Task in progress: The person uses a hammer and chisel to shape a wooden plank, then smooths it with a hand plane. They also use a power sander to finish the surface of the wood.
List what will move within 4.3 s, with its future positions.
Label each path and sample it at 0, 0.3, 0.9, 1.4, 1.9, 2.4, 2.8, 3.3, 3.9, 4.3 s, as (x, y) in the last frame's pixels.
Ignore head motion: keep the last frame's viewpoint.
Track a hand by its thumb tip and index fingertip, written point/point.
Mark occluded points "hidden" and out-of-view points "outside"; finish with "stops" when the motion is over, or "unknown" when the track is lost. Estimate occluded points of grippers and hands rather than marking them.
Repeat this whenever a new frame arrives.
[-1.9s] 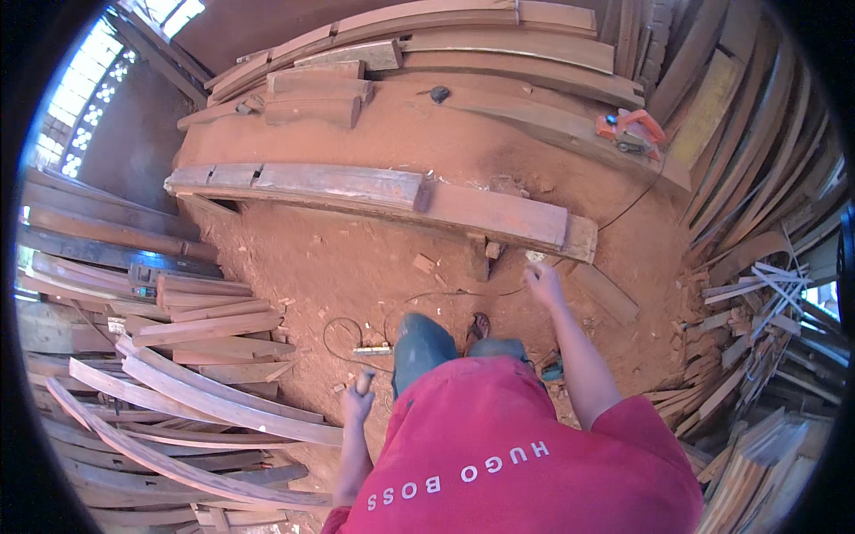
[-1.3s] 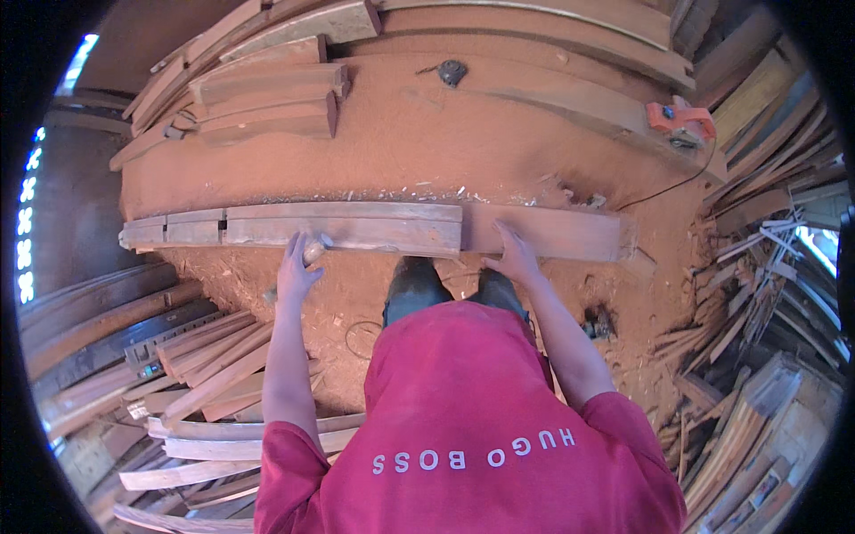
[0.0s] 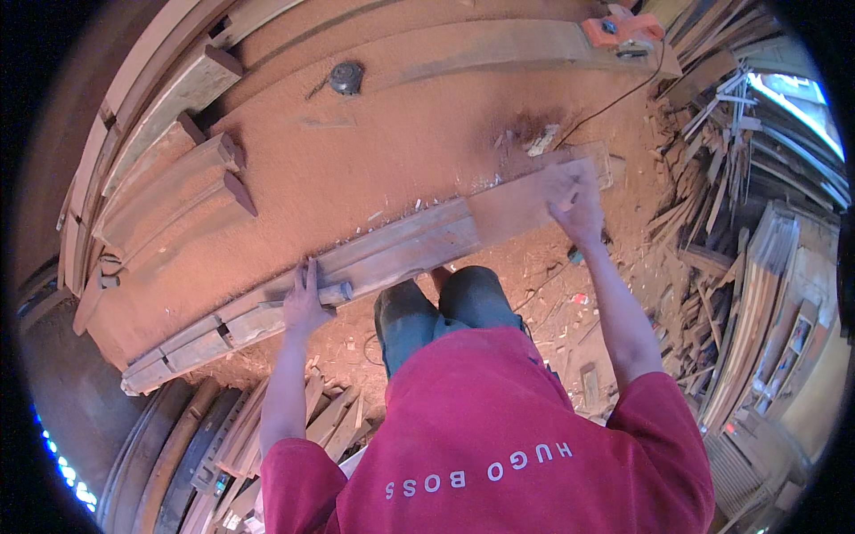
wooden-handled chisel: (321, 296) (327, 299) (404, 418) (378, 419) (311, 424) (297, 446) (288, 462) (248, 462) (195, 423) (211, 426)
short-handled hatchet: (110, 279) (110, 279) (110, 279) (110, 279) (110, 279) (110, 279) (109, 276) (100, 277) (148, 377) (155, 389)
small wooden block: (565, 182) (511, 90) (452, 36) (442, 59) (442, 59) hidden hidden hidden hidden hidden
left hand: (330, 312)/(308, 259) (343, 309)/(315, 261) (417, 418)/(407, 425) (388, 422)/(383, 427) (316, 424)/(320, 428) (330, 436)/(338, 441) (286, 458)/(295, 463) (245, 459)/(253, 463) (195, 422)/(198, 423) (211, 426)/(214, 427)
right hand: (553, 200)/(580, 166) (510, 108)/(540, 67) (457, 58)/(473, 25) (431, 128)/(443, 104) (255, 262)/(249, 246) (122, 306)/(118, 289) (124, 270)/(115, 260) (109, 273)/(110, 263) (155, 373)/(158, 369) (163, 387)/(165, 383)

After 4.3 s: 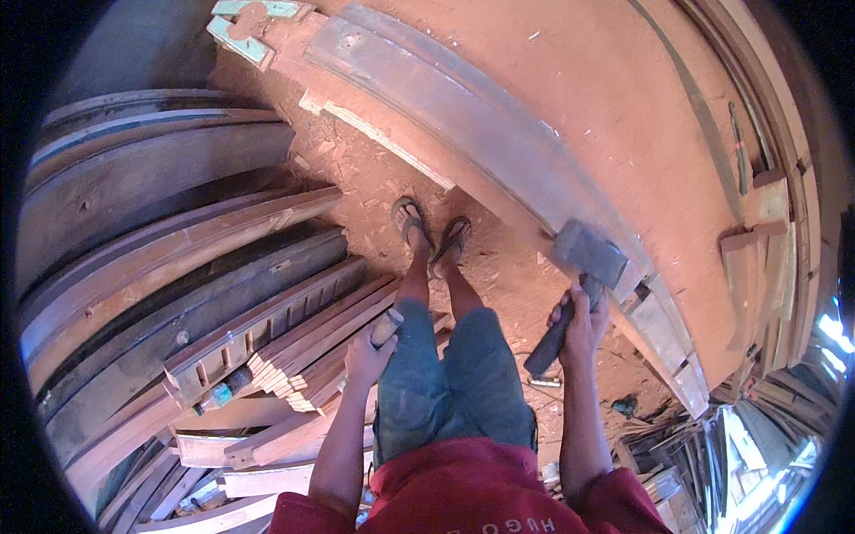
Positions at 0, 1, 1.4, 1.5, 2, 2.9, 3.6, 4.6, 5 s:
wooden-handled chisel: (382, 330) (323, 287) (367, 212) (407, 189) (447, 120) (422, 120) (429, 111) (468, 51) (276, 20)
short-handled hatchet: (583, 276) (333, 135) (546, 229) (580, 251) (555, 261) (571, 250) (537, 200) (625, 247) (573, 193)
left hand: (395, 337)/(377, 331) (376, 283)/(364, 261) (384, 218)/(362, 198) (432, 185)/(404, 159) (472, 120)/(448, 96) (444, 129)/(416, 90) (458, 122)/(424, 92) (479, 79)/(459, 23) outside/(299, 9)
right hand: (578, 285)/(579, 283) (330, 172)/(355, 151) (525, 268)/(539, 257) (555, 275)/(566, 278) (522, 297)/(536, 296) (539, 291)/(587, 274) (492, 237)/(520, 224) (567, 253)/(567, 270) (525, 226)/(541, 226)

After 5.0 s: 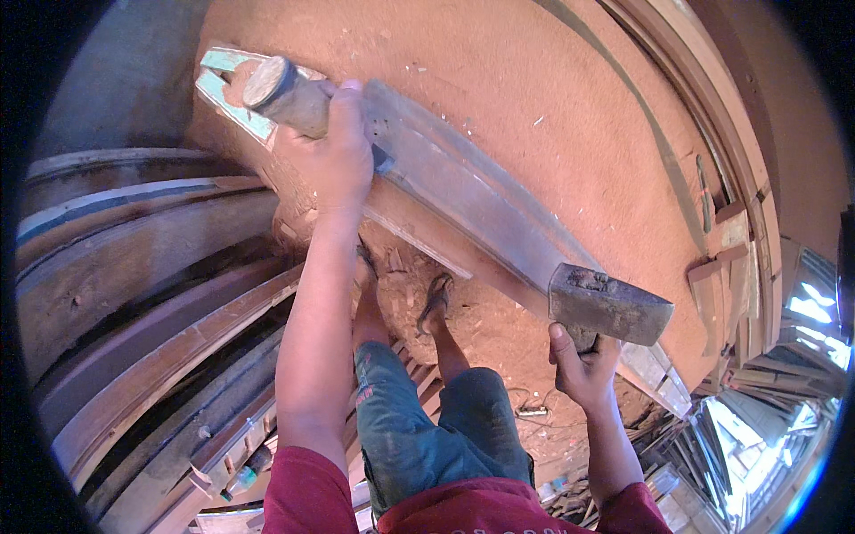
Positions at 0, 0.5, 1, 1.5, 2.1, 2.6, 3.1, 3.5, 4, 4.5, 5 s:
wooden-handled chisel: (314, 112) (328, 108) (326, 123) (330, 121) (328, 128) (309, 113) (346, 189) (457, 288) (452, 259) (488, 234) (483, 231)
short-handled hatchet: (601, 310) (570, 191) (275, 27) (162, 46) hidden (555, 196) (556, 218) (553, 217) (555, 218) (591, 271) (638, 289)
left hand: (347, 82)/(343, 103) (364, 92)/(357, 107) (364, 93)/(356, 99) (368, 107)/(342, 101) (373, 118)/(323, 112) (334, 89)/(332, 98) (363, 157)/(359, 171) (460, 302)/(455, 267) (456, 281)/(446, 248) (517, 258)/(513, 229) (508, 256)/(489, 211)
right hand: (555, 325)/(565, 321) (533, 247)/(549, 220) (368, 79)/(392, 36) (271, 78)/(301, 39) (236, 64)/(275, 12) (537, 224)/(547, 215) (531, 235)/(541, 232) (530, 237)/(540, 232) (524, 239)/(539, 234) (549, 301)/(545, 307) (583, 311)/(597, 304)

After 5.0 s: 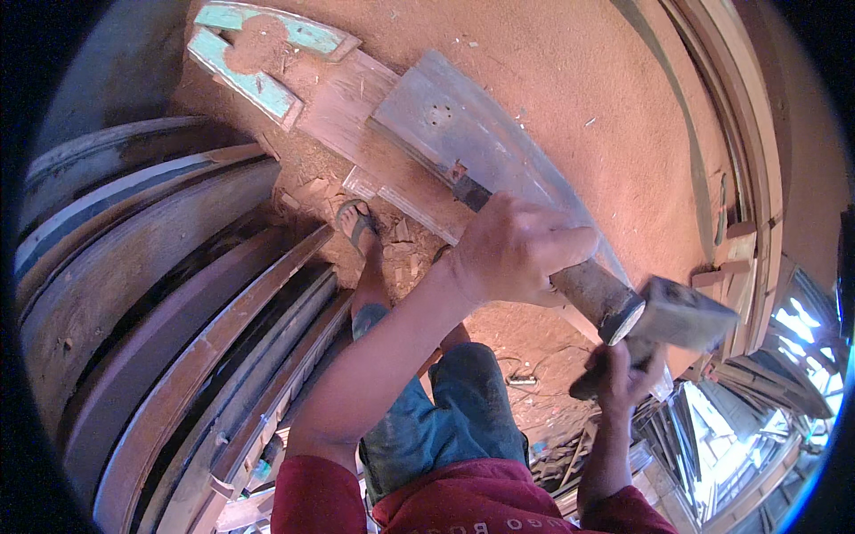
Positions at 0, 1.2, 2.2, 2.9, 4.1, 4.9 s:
wooden-handled chisel: (554, 264) (457, 215) (599, 392) (631, 372) (628, 363) (626, 344)
short-handled hatchet: (672, 324) (616, 370) (593, 402) (609, 398) (639, 409) (655, 392)
left hand: (573, 290)/(569, 249) (472, 220)/(455, 203) (603, 396)/(607, 392) (634, 377)/(639, 369) (627, 370)/(636, 360) (644, 328)/(639, 331)
right hand: (621, 337)/(633, 330) (568, 378)/(576, 375) (577, 411)/(577, 413) (593, 412)/(594, 413) (623, 418)/(622, 412) (635, 405)/(636, 403)

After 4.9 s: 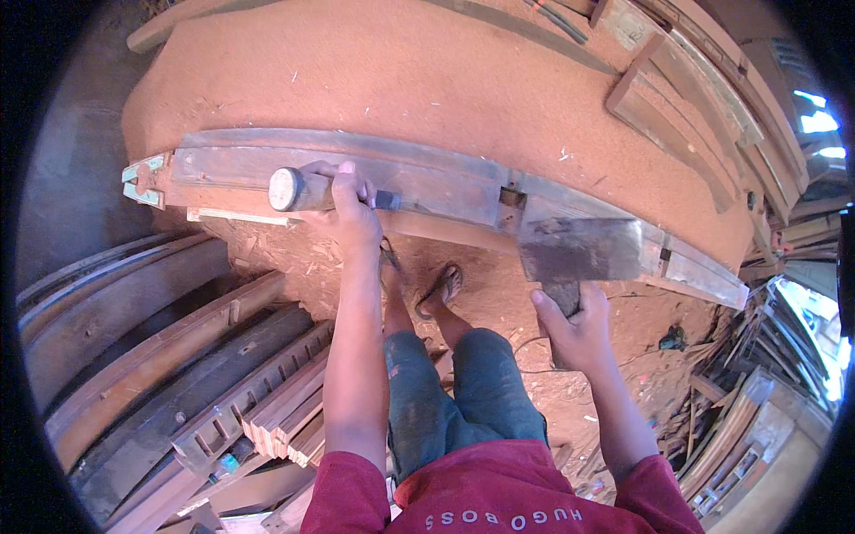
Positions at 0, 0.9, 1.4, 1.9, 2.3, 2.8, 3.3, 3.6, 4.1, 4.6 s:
wooden-handled chisel: (327, 194) (338, 195) (331, 194) (324, 193) (319, 193) (333, 212) (448, 325) (417, 318) (509, 321) (589, 372)
short-handled hatchet: (574, 258) (396, 110) hidden (81, 148) (228, 159) (515, 206) (522, 237) (521, 250) (528, 317) (592, 370)
left hand: (343, 163)/(331, 170) (361, 170)/(353, 178) (360, 171)/(354, 179) (365, 169)/(362, 177) (361, 171)/(360, 179) (314, 189)/(318, 207) (447, 335)/(439, 305) (448, 340)/(447, 313) (539, 350)/(542, 332) (604, 395)/(603, 379)
right hand: (537, 294)/(551, 292) (421, 211)/(439, 154) (220, 204)/(168, 109) (250, 221)/(212, 127) (303, 196)/(306, 120) (503, 238)/(519, 225) (499, 260)/(513, 260) (494, 267)/(506, 269) (498, 355)/(507, 343) (580, 385)/(581, 382)

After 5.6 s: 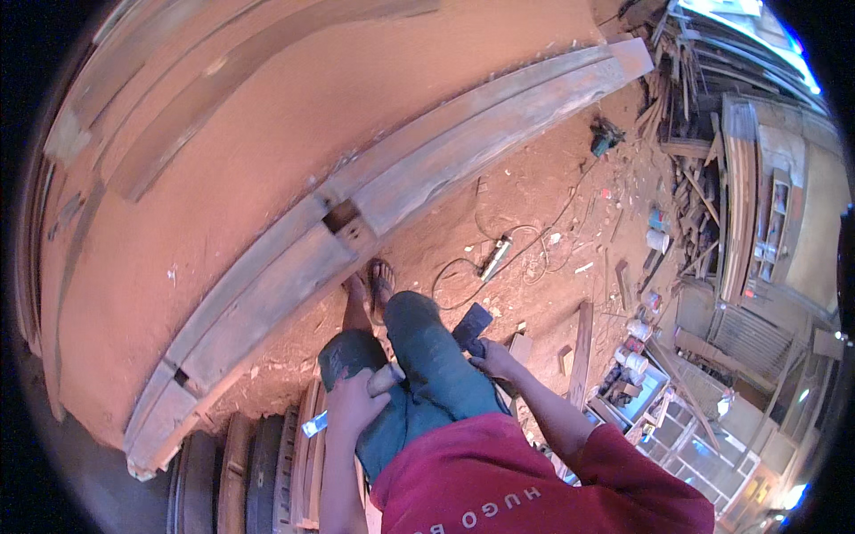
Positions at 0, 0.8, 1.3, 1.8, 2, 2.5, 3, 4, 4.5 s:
wooden-handled chisel: (358, 396) (554, 200) (556, 188) (550, 191) (550, 200) (544, 185) (536, 185) (372, 242) (384, 243)
short-handled hatchet: (473, 334) (572, 216) (589, 176) (594, 183) (594, 185) (722, 199) (648, 187) (575, 138) (507, 97)
left hand: (387, 400)/(371, 386) (573, 210)/(560, 187) (568, 195)/(553, 172) (565, 199)/(548, 176) (562, 208)/(550, 186) (556, 185)/(543, 174) (547, 190)/(535, 169) (370, 201)/(360, 217) (385, 207)/(375, 219)
right hand: (470, 362)/(477, 347) (562, 268)/(566, 257) (583, 227)/(586, 219) (581, 233)/(583, 229) (583, 234)/(587, 231) (686, 216)/(668, 208) (631, 213)/(637, 188) (570, 182)/(575, 172) (534, 162)/(519, 121)

